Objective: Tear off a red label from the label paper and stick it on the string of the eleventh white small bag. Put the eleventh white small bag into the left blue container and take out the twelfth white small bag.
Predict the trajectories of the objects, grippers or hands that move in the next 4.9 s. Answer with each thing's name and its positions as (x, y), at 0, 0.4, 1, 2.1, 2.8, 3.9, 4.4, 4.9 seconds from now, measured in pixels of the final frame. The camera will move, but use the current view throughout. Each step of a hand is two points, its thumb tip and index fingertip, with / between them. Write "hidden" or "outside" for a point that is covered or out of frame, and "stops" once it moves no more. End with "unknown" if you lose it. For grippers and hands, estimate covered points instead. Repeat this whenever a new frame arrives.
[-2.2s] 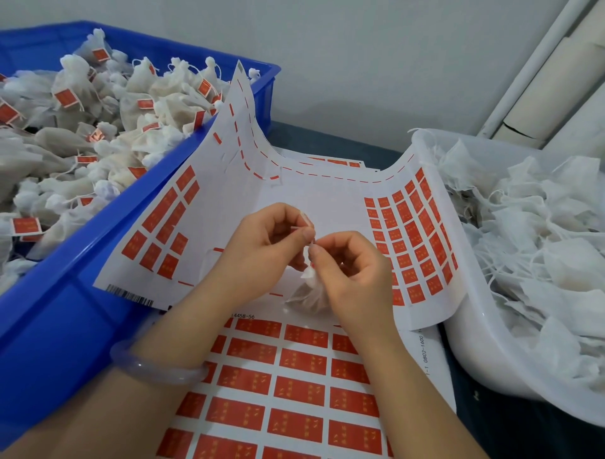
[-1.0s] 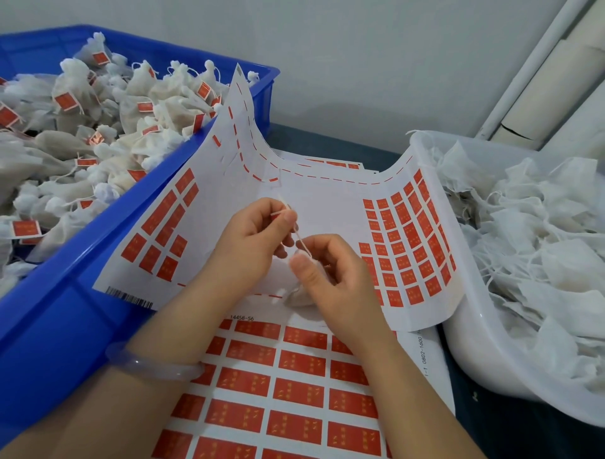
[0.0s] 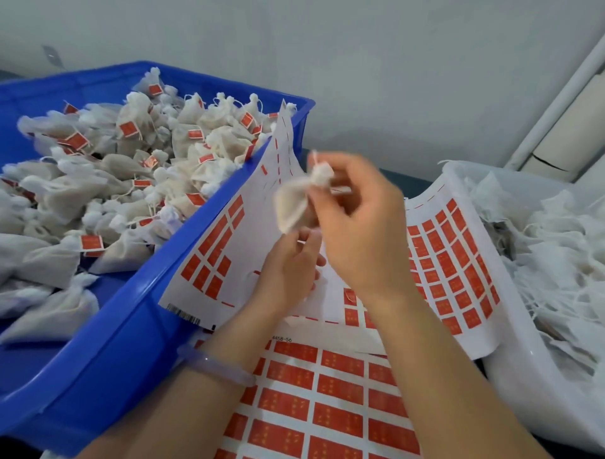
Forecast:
small white drawstring bag with red tag: (297, 201) (187, 201) (180, 197) stops
small white drawstring bag: hidden hidden hidden (492, 196) (492, 196) (493, 195) (424, 131) (376, 287)
right hand: (305, 177)/(303, 156) (201, 168)/(217, 207) (289, 154)/(286, 143) (469, 259)/(479, 261) (453, 200)/(487, 190) (498, 177)/(494, 199) (438, 73)/(421, 109) (387, 251)/(374, 250)

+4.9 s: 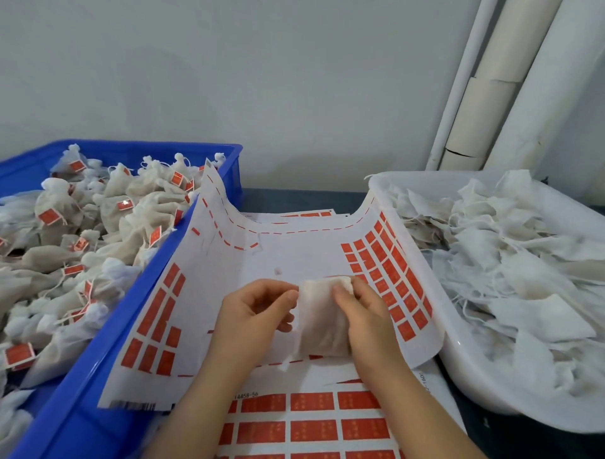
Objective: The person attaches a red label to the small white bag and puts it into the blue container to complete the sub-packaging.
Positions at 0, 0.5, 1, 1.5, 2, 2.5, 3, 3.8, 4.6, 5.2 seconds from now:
small white drawstring bag: (324, 317) (290, 312) (284, 330) (284, 343) (294, 330) (293, 331) (297, 321) (317, 332) (316, 327) (306, 330)
left hand: (293, 289)/(300, 288) (289, 290)/(286, 291) (307, 295)/(304, 297) (290, 298)/(295, 307) (310, 298)/(313, 300) (309, 305)/(310, 309) (306, 290)/(294, 298) (316, 327)/(314, 311) (305, 312)/(318, 322) (329, 324)/(320, 306)
right hand: (329, 278)/(316, 281) (333, 284)/(318, 289) (319, 296)/(308, 291) (354, 276)/(339, 280) (313, 301)/(303, 296) (324, 285)/(318, 296) (316, 298)/(314, 303) (324, 294)/(314, 303) (315, 294)/(313, 301) (316, 296)/(307, 304)

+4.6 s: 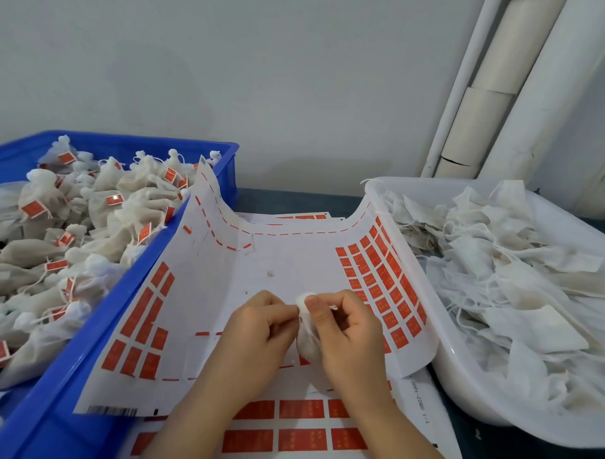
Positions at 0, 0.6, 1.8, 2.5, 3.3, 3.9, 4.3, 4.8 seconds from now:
small white drawstring bag: (308, 331) (298, 334) (294, 354) (292, 351) (287, 342) (296, 338) stops
left hand: (298, 316)/(310, 326) (322, 329)/(313, 310) (308, 312)/(300, 334) (305, 310)/(315, 309) (284, 298)/(296, 296) (293, 294)/(304, 296) (289, 302)/(285, 289) (289, 297)/(284, 298)
right hand: (308, 298)/(306, 305) (310, 300)/(299, 308) (330, 282)/(299, 294) (299, 316)/(281, 312) (293, 311)/(294, 315) (305, 301)/(303, 302) (297, 302)/(298, 304) (294, 306)/(298, 303)

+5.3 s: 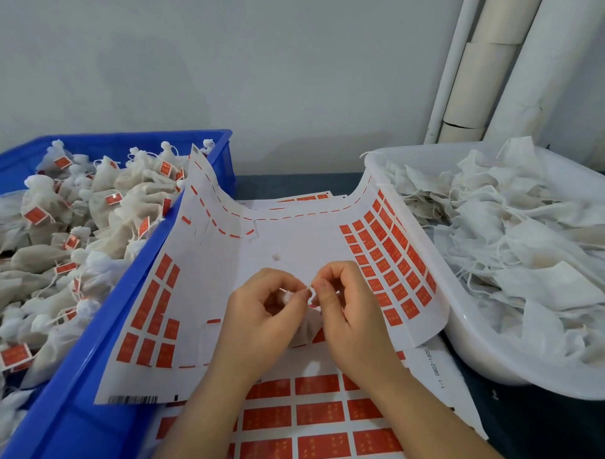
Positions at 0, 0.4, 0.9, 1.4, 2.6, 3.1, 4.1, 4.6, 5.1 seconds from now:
small white drawstring bag: (306, 322) (310, 325) (313, 325) (316, 333) (305, 321) (309, 324) (303, 338) (298, 344) (314, 326)
left hand: (302, 288)/(311, 293) (301, 292)/(312, 301) (312, 293)/(316, 297) (318, 299)/(324, 309) (303, 292)/(311, 302) (308, 297)/(318, 305) (296, 309)/(303, 311) (298, 298)/(305, 318) (313, 285)/(319, 290)
right hand: (310, 280)/(310, 282) (320, 274)/(316, 280) (321, 271)/(314, 275) (325, 274)/(320, 282) (325, 270)/(313, 275) (333, 261)/(326, 281) (332, 262)/(330, 273) (337, 257)/(327, 266) (347, 249)/(332, 242)

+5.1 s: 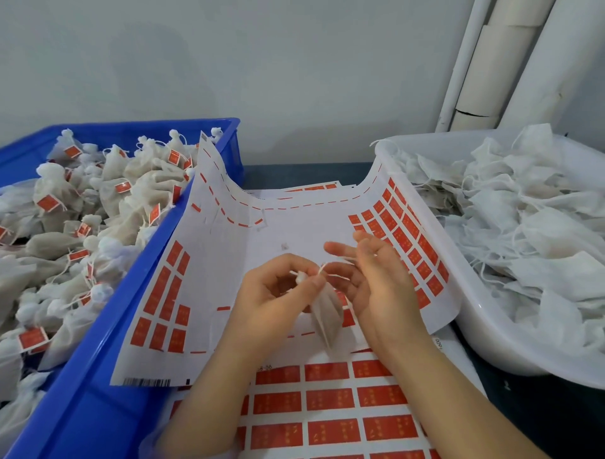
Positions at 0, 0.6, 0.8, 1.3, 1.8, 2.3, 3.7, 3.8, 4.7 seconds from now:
small white drawstring bag: (324, 314) (331, 311) (331, 311) (329, 309) (330, 312) (331, 324) (344, 316) (342, 310) (323, 320)
left hand: (323, 273)/(330, 279) (313, 290)/(311, 292) (307, 312)/(307, 308) (304, 313)/(305, 307) (309, 319)/(305, 313) (303, 320)/(299, 317) (320, 297)/(315, 295) (318, 286)/(316, 283) (317, 294)/(324, 304)
right hand: (358, 238)/(342, 230) (310, 289)/(306, 287) (312, 296)/(304, 301) (304, 307)/(295, 297) (307, 318)/(298, 309) (307, 317)/(294, 312) (317, 304)/(313, 294) (318, 289)/(314, 280) (325, 263)/(316, 272)

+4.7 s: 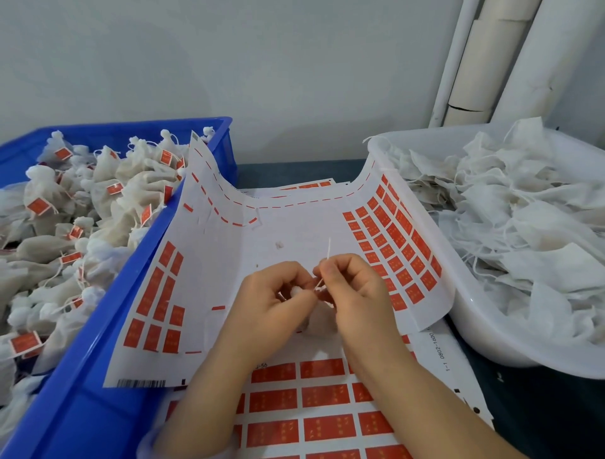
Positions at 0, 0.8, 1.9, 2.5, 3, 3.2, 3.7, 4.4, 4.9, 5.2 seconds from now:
small white drawstring bag: (318, 317) (293, 318) (273, 314) (271, 310) (277, 303) (279, 303) (277, 303) (273, 309) (263, 313) (249, 301)
left hand: (311, 291)/(318, 301) (283, 272)/(302, 283) (256, 270)/(268, 284) (301, 285)/(266, 281) (300, 286)/(277, 285) (304, 289)/(302, 283) (290, 283)/(295, 285) (286, 289)/(293, 294) (300, 310)/(295, 311) (281, 297)/(284, 258)
right hand: (318, 260)/(310, 269) (340, 272)/(336, 257) (313, 268)/(310, 267) (310, 270)/(306, 272) (309, 270)/(305, 275) (310, 269)/(305, 271) (303, 284)/(286, 268) (291, 291)/(290, 296) stops

